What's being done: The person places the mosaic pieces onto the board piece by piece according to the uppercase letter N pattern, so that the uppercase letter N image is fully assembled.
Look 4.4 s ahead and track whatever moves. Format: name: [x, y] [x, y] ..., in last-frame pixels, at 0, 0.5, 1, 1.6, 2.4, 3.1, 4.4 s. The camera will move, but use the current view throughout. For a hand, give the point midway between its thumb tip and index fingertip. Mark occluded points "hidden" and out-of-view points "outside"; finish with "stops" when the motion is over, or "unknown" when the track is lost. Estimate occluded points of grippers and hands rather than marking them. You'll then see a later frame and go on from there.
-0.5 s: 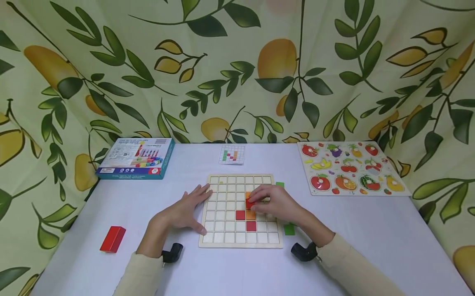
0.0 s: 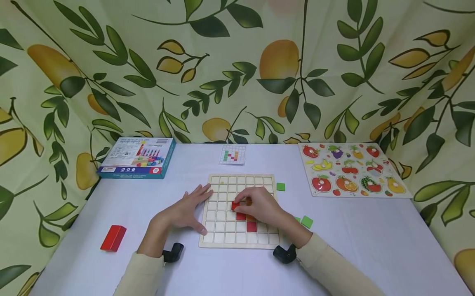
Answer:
right hand: [236, 209] [234, 210] [232, 210] [232, 210] [245, 203] [282, 194] [282, 187]

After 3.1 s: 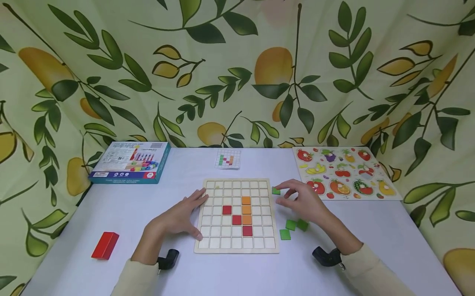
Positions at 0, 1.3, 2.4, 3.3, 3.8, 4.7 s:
green square tile: [276, 191] [275, 189] [244, 194] [219, 198] stops
right hand: [278, 197] [277, 190] [245, 197] [219, 201] stops

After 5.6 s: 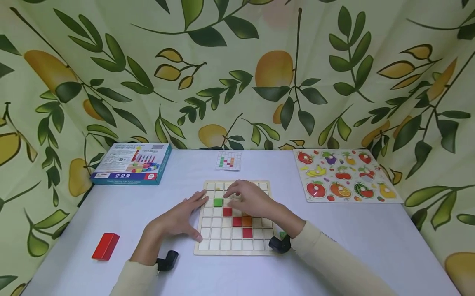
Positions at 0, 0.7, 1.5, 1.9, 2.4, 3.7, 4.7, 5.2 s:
green square tile: hidden hidden [302, 228] [304, 224] [300, 218] [234, 213] [217, 211] [217, 211]
right hand: [228, 204] [279, 219] [300, 235] [304, 230] [300, 223] [236, 216] [218, 215] [218, 216]

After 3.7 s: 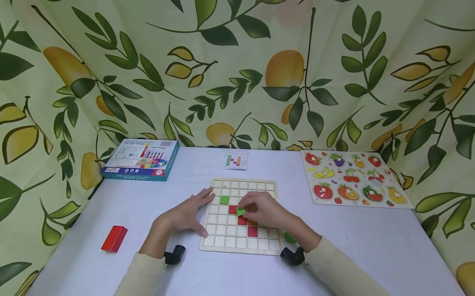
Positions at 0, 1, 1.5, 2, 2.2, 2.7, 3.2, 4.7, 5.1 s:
green square tile: [240, 211] [223, 209] stops
right hand: [242, 215] [224, 213] [224, 215] [224, 215] [224, 216] [246, 208] [282, 214] [297, 231] [299, 229]

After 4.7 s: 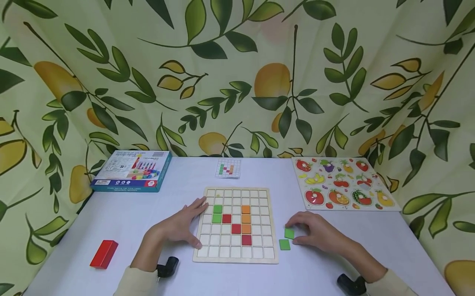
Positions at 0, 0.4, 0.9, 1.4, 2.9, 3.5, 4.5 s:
green square tile: [289, 233] [289, 231] [278, 223] [248, 219] [215, 228] stops
right hand: [290, 236] [292, 234] [282, 226] [251, 224] [217, 234] [217, 234] [255, 228]

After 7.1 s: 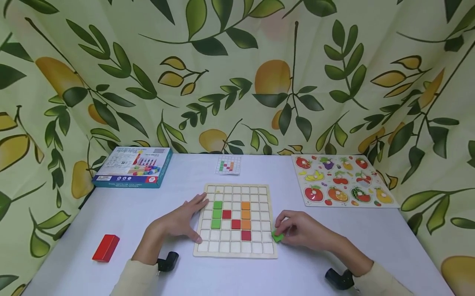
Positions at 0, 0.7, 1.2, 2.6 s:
green square tile: [278, 237] [232, 230] [217, 233] [214, 235]
right hand: [280, 243] [234, 235] [219, 238] [215, 243]

